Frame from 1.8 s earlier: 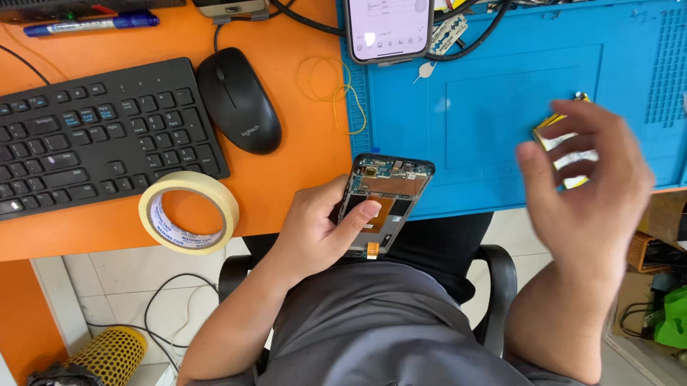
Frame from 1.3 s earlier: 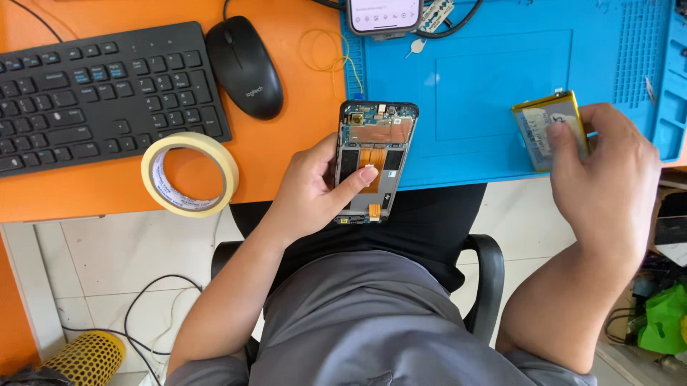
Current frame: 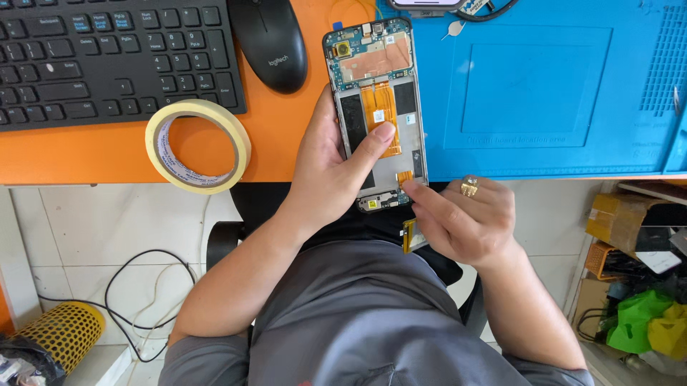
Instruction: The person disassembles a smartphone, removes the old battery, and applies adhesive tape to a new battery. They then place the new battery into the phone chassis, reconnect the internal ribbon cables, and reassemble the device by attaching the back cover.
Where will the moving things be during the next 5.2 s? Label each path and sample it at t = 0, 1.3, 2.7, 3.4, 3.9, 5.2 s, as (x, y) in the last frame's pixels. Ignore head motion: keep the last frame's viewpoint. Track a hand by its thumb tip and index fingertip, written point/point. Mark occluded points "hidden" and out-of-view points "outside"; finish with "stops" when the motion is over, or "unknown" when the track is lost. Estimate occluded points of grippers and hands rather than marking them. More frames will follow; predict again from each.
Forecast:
opened black smartphone: (377, 114) (385, 131) (386, 131) (393, 123) (359, 142) (393, 185)
left hand: (390, 131)/(377, 89) (392, 139)/(387, 105) (395, 140)/(390, 106) (400, 146)/(403, 103) (388, 247)/(376, 129) (351, 227)/(418, 150)
right hand: (425, 205)/(410, 190) (411, 223)/(418, 205) (412, 219)/(415, 199) (423, 222)/(432, 198) (464, 231)/(471, 202) (474, 228)/(476, 229)

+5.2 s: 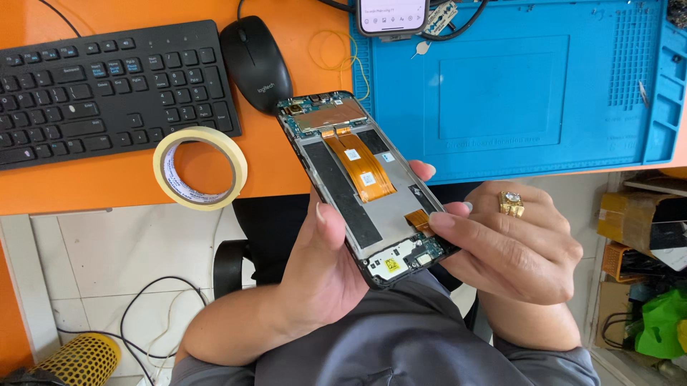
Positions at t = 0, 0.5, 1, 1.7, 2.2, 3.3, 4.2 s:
opened black smartphone: (363, 184) (369, 184) (363, 180) (373, 189) (372, 189) (353, 173) (379, 189)
yellow-edged phone battery: hidden (410, 284) (418, 273) (416, 285) (416, 285) (397, 276) (434, 234)
left hand: (324, 221)/(387, 155) (326, 217)/(400, 159) (324, 204)/(394, 159) (319, 206)/(412, 170) (322, 205)/(415, 176) (318, 214)/(390, 155) (377, 221)/(386, 192)
right hand: (445, 221)/(446, 221) (437, 236)/(445, 230) (421, 237)/(431, 219) (441, 236)/(446, 234) (435, 234)/(440, 236) (417, 253)/(424, 234) (457, 242)/(469, 236)

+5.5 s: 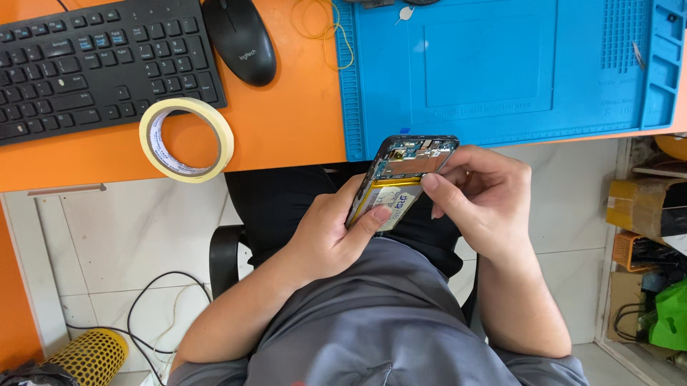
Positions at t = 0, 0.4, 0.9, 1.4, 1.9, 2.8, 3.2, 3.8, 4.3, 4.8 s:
opened black smartphone: (399, 184) (405, 187) (402, 188) (394, 152) (350, 162) (336, 178) (369, 174) (398, 184) (395, 193) (393, 198)
yellow-edged phone battery: (388, 203) (390, 206) (389, 208) (379, 175) hidden hidden hidden hidden hidden hidden
left hand: (387, 216)/(392, 189) (390, 218)/(397, 191) (388, 219)/(392, 196) (384, 180)/(364, 131) (295, 196)/(398, 158) (277, 190)/(370, 164) (301, 182)/(409, 207) (342, 210)/(399, 191) (332, 213)/(415, 219) (336, 219)/(413, 211)
right hand: (428, 182)/(432, 181) (434, 190)/(441, 198) (431, 191)/(436, 201) (404, 184)/(406, 188) (439, 184)/(431, 168) (399, 210)/(405, 230) (410, 197)/(409, 216) (430, 201)/(427, 208) (429, 205)/(425, 213) (421, 210)/(419, 217)

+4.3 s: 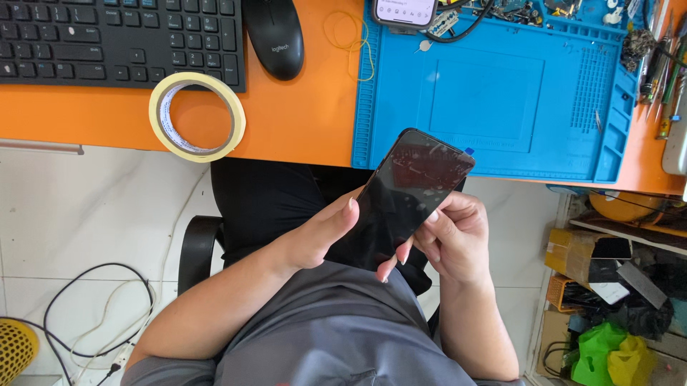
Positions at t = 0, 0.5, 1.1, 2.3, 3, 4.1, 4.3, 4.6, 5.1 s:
opened black smartphone: (403, 198) (399, 203) (397, 210) (395, 210) (388, 209) (274, 104) (269, 93) (266, 88) (290, 105)
amber rubber band: (343, 30) (343, 30) (343, 30) (343, 30) (343, 30) hidden hidden (403, 70) (446, 82)
pale yellow rubber band: (362, 60) (362, 60) (362, 60) (362, 60) (362, 60) hidden hidden (385, 75) (420, 91)
left hand: (352, 205)/(425, 222) (351, 212)/(420, 216) (353, 216)/(424, 237) (361, 210)/(437, 239) (351, 207)/(424, 248) (227, 140)/(321, 134) (211, 135)/(319, 122) (245, 132)/(319, 129) (312, 143)/(350, 146)
right hand: (426, 216)/(421, 223) (420, 219)/(417, 225) (415, 226)/(411, 236) (414, 225)/(412, 234) (409, 218)/(404, 225) (362, 49)/(361, 52) (363, 51)/(366, 52) (419, 54)/(414, 76) (455, 83)/(459, 91)

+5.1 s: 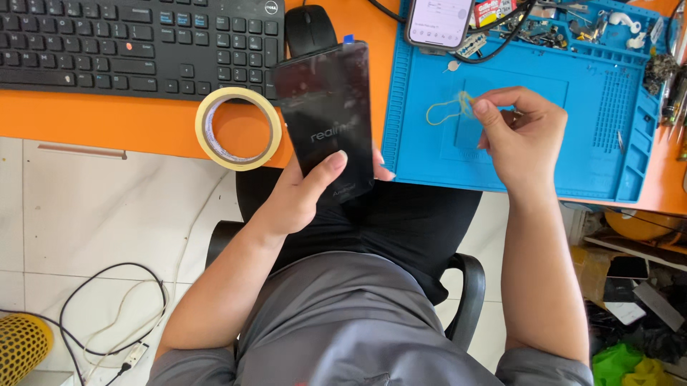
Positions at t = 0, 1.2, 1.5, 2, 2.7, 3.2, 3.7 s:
opened black smartphone: (327, 123) (391, 152) (390, 216) (414, 172) (344, 101) (367, 120) (404, 156)
yellow-edged phone battery: hidden (398, 176) (408, 225) (422, 174) (338, 89) (365, 118) (402, 158)
amber rubber band: (468, 103) (437, 193) (430, 218) (427, 164) (342, 98) (377, 129) (409, 169)
pale yellow rubber band: (443, 110) (447, 114) (447, 114) (447, 114) (437, 114) (440, 109) (475, 130)
left hand: (347, 159)/(380, 162) (279, 142)/(362, 162) (408, 232)/(411, 215) (409, 180)/(423, 166) (323, 111)/(337, 91) (365, 132)/(366, 100) (400, 170)/(399, 161)
right hand: (477, 104)/(480, 111) (421, 194)/(424, 193) (428, 227)/(436, 240) (435, 195)/(455, 159) (443, 112)/(448, 99) (454, 116)/(453, 117) (456, 157)/(449, 104)

